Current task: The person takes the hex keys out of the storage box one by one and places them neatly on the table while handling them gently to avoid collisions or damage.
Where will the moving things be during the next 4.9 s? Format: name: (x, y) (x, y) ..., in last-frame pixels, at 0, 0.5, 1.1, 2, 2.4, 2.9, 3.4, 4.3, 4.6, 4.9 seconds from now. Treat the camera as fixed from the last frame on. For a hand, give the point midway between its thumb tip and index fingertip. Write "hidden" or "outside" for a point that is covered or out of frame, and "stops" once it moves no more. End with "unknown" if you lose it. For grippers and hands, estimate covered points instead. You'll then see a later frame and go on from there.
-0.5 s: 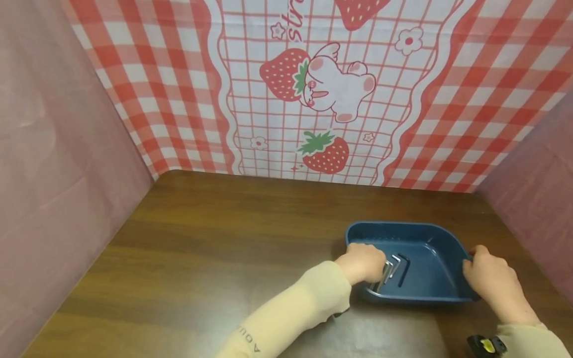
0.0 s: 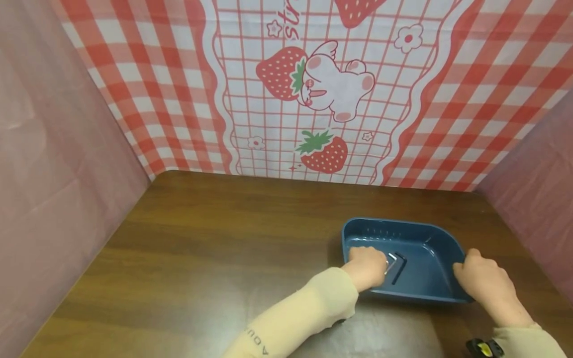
thin brass-colored hex key: hidden hidden hidden (384, 253) (371, 250) (346, 238) (325, 252) (328, 264) stops
left hand: (383, 273) (383, 273) (383, 273) (389, 249) (377, 240) (350, 227) (330, 241) (329, 251) stops

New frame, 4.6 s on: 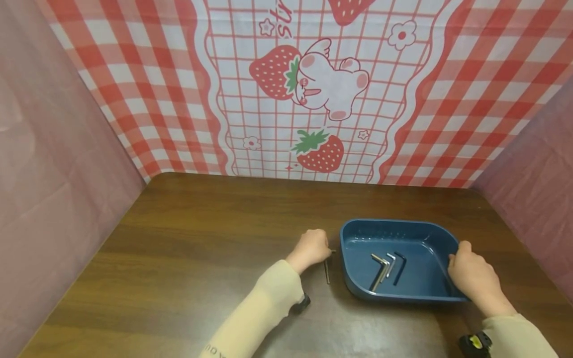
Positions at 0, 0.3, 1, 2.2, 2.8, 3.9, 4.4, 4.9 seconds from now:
left hand: (329, 250) (329, 250) (349, 231) (392, 265) (390, 273) (383, 268) (383, 259) (387, 247)

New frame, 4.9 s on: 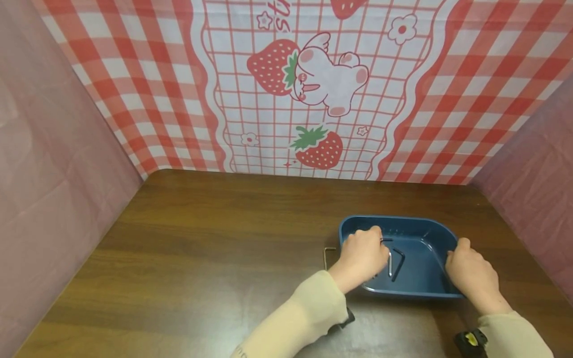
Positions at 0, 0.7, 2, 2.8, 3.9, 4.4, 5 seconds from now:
black hex key: (380, 252) (364, 244) (317, 241) (317, 250) (320, 254) stops
left hand: (385, 244) (372, 232) (324, 228) (325, 236) stops

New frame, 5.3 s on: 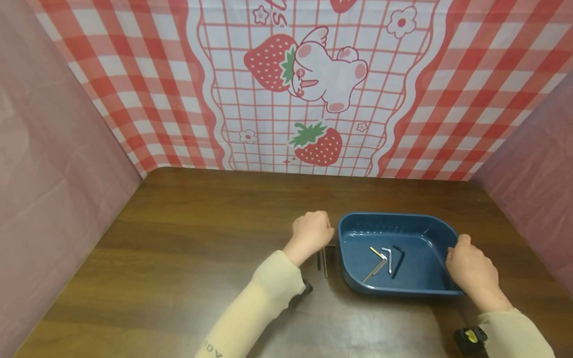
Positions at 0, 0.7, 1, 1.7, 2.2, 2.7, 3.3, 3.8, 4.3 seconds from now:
left hand: (333, 232) (372, 239) (382, 252) (385, 267) (384, 269) (384, 264) (382, 271) (384, 270) (386, 264)

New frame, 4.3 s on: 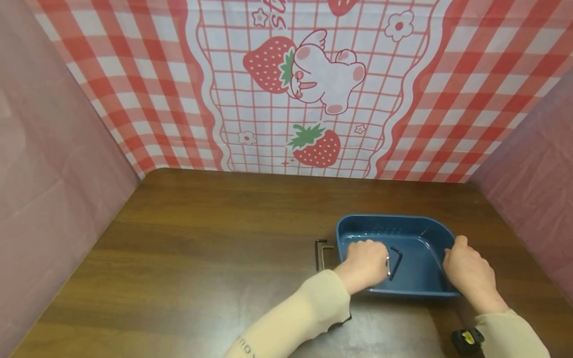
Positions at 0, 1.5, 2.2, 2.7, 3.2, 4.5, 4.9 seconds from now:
thick gold hex key: hidden (371, 236) (358, 228) (339, 222) (325, 226) (309, 250) (311, 251)
left hand: (384, 265) (378, 226) (361, 216) (346, 210) (333, 213) (316, 233) (316, 235)

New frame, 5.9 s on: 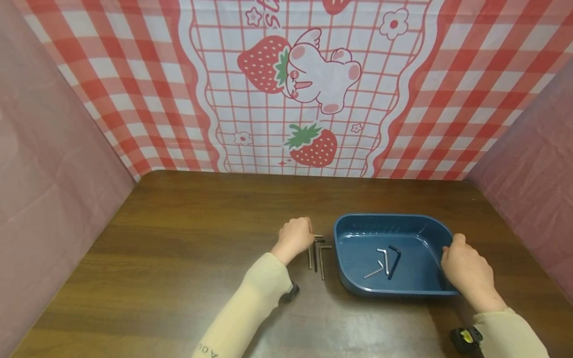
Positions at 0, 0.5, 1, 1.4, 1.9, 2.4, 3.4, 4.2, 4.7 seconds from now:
left hand: (315, 235) (314, 235) (315, 236) (315, 235) (319, 225) (335, 216) (388, 257) (388, 269) (387, 272)

